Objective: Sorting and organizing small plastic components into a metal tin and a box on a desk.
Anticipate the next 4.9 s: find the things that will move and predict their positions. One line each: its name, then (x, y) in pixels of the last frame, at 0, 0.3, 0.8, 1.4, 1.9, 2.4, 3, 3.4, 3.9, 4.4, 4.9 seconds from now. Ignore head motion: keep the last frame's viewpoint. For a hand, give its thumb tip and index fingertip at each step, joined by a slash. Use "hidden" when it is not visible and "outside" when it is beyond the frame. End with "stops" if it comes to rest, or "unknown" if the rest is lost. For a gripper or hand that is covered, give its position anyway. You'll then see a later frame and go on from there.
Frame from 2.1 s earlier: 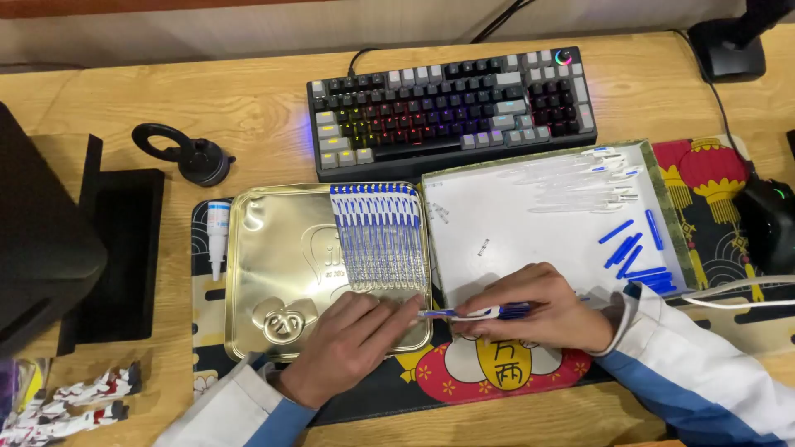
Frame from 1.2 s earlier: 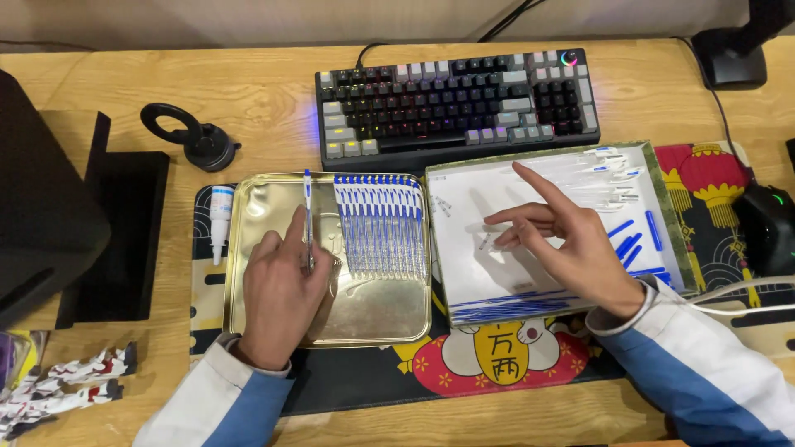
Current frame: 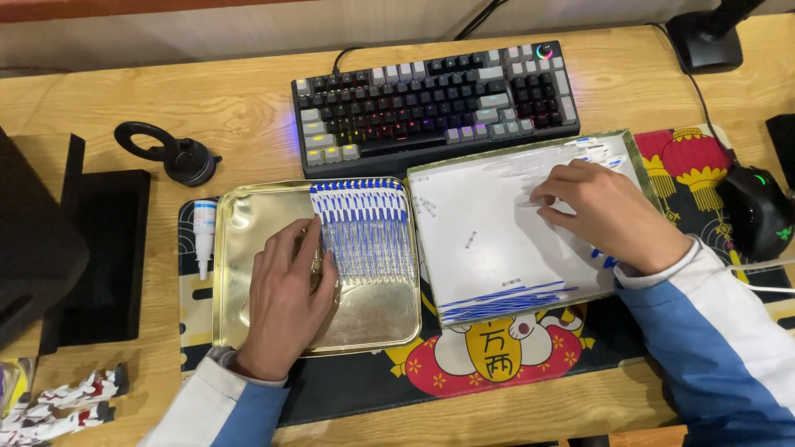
clear pen barrel with white clip: (562, 199) (558, 199) (546, 226) (523, 291) (462, 307) (448, 311) (410, 293) (417, 291) (415, 280) stops
small metal spring: hidden hidden hidden hidden hidden hidden (428, 224) (429, 230) (454, 218) (467, 208) (471, 210)
left hand: (327, 258)/(320, 220) (326, 261)/(320, 221) (328, 260)/(320, 220) (350, 295)/(363, 269) (403, 331)/(404, 301) (392, 323)/(400, 294) (372, 304)/(383, 285) (367, 303)/(384, 281) (371, 298)/(383, 277) stops
right hand: (542, 213)/(536, 198) (536, 210)/(535, 198) (501, 225)/(491, 210) (463, 291)/(444, 275) (435, 325)/(424, 318) (444, 334)/(415, 320) (451, 247)/(437, 233) (447, 246)/(438, 236) (462, 226)/(452, 205) (482, 206)/(479, 194) (474, 248)/(474, 244)

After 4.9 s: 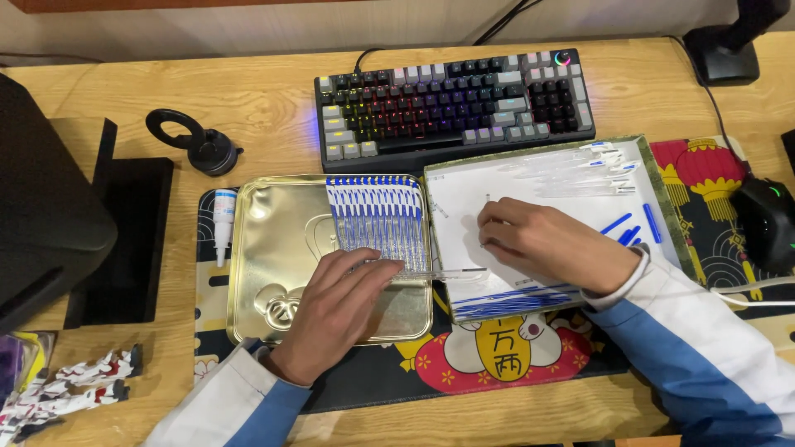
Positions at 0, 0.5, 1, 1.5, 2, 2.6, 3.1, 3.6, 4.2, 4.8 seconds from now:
small metal spring: (482, 240) (511, 237) (491, 257) (490, 269) (486, 264) hidden hidden hidden hidden hidden
right hand: (486, 246)/(486, 242) (512, 236)/(509, 232) (503, 260)/(488, 256) (501, 268)/(483, 260) (496, 264)/(481, 253) (508, 285)/(490, 279) (502, 276)/(487, 265) (488, 295)/(472, 272) (469, 321)/(457, 302) (471, 315)/(474, 314)

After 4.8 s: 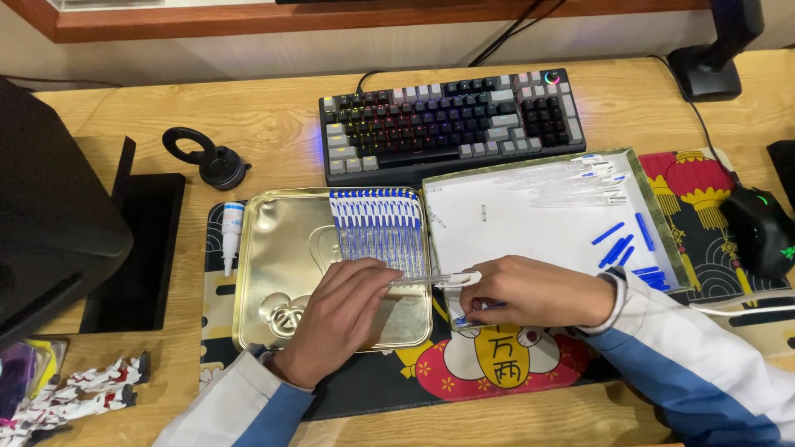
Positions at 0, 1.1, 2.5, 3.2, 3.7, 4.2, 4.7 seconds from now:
clear pen barrel with white clip: (424, 281) (420, 276) (425, 277) (419, 271) (421, 272) (410, 270) (413, 271)
blue ink refill: (497, 307) (575, 311) (553, 246) (567, 235) (538, 258) (421, 267) (406, 274)
right hand: (470, 320)/(472, 320) (522, 270)/(513, 259) (492, 272)/(468, 263) (504, 256)/(480, 252) (481, 278)/(457, 250) (528, 272)/(524, 266) (520, 287)/(528, 291)

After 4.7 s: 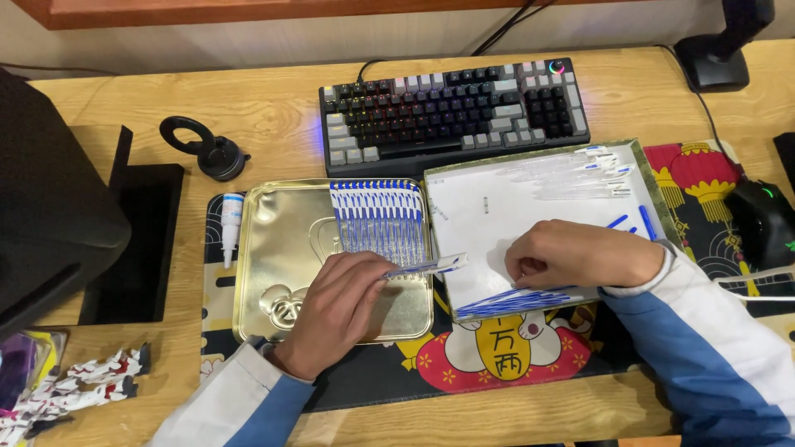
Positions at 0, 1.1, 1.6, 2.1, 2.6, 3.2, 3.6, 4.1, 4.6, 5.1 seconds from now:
small metal spring: (484, 205) (482, 203) (477, 176) stops
small metal spring: (517, 279) (475, 227) (474, 224) (473, 222) (461, 213) hidden hidden hidden hidden hidden
right hand: (521, 283)/(529, 288) (478, 230)/(483, 224) (480, 234)/(459, 215) (485, 234)/(487, 231) (478, 244)/(457, 220) (506, 234)/(490, 215) (608, 271)/(602, 261) (616, 278)/(616, 281) (619, 260)/(604, 245) (614, 269)/(619, 261)

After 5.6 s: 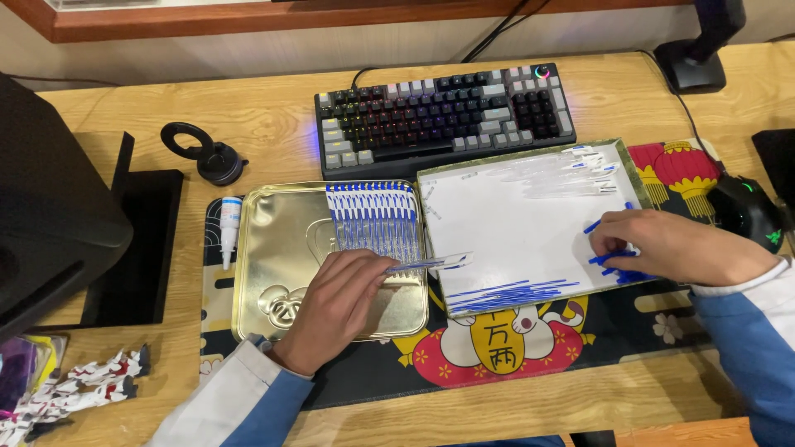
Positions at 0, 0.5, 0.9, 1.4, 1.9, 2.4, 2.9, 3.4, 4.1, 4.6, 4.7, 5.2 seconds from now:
clear pen barrel with white clip: (416, 264) (420, 266) (421, 268) (419, 267) (418, 269) (419, 267) (422, 268) (424, 272) (430, 283) (438, 301) stops
blue ink refill: (409, 266) (413, 268) (413, 268) (412, 267) (411, 269) (411, 267) (415, 268) (416, 272) (423, 283) (430, 300) stops
blue pen plunger: hidden (599, 226) (601, 232) (572, 243) (507, 253) (507, 257) (507, 264) (504, 268) (486, 289) (473, 305) (474, 308) (502, 302)
left hand: (379, 280)/(394, 265) (381, 281)/(394, 265) (382, 282)/(395, 266) (381, 282)/(394, 266) (374, 280)/(395, 267) (373, 280)/(395, 264) (373, 280)/(397, 265) (372, 281)/(396, 267) (382, 294)/(407, 271) (400, 306)/(419, 281) stops
right hand: (607, 267)/(605, 263) (604, 261)/(595, 252) (596, 247)/(591, 234) (568, 254)/(556, 240) (492, 260)/(481, 259) (497, 264)/(474, 256) (493, 273)/(466, 259) (488, 277)/(460, 266) (478, 279)/(435, 276) (471, 311)/(436, 329) (496, 317)/(422, 311) (470, 315)/(434, 316)

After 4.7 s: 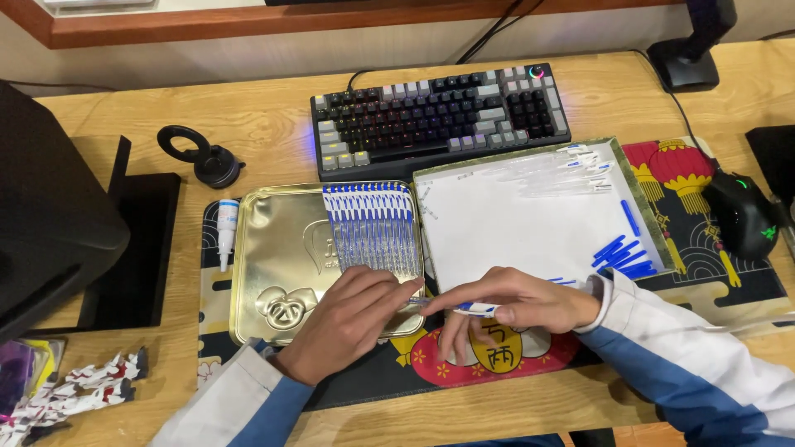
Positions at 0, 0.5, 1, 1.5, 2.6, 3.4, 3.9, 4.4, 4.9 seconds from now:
clear pen barrel with white clip: (437, 304) (440, 300) (440, 298) (376, 256) (326, 236) stops
blue ink refill: (427, 302) (431, 300) (431, 299) (373, 261) (327, 241) hidden hidden hidden hidden
blue pen plunger: (472, 307) (500, 300) (497, 291) (397, 213) (319, 202) stops
left hand: (400, 308)/(418, 283) (400, 310)/(418, 282) (411, 317)/(421, 283) (375, 283)/(375, 250) (331, 259)/(319, 230) (338, 257)/(324, 223) (342, 255)/(329, 217) stops
right hand: (493, 314)/(420, 310) (469, 313)/(432, 315) (447, 307)/(421, 296) (467, 257)/(435, 231) (495, 230)/(477, 226) (531, 181)/(526, 177) (544, 180)/(545, 167) stops

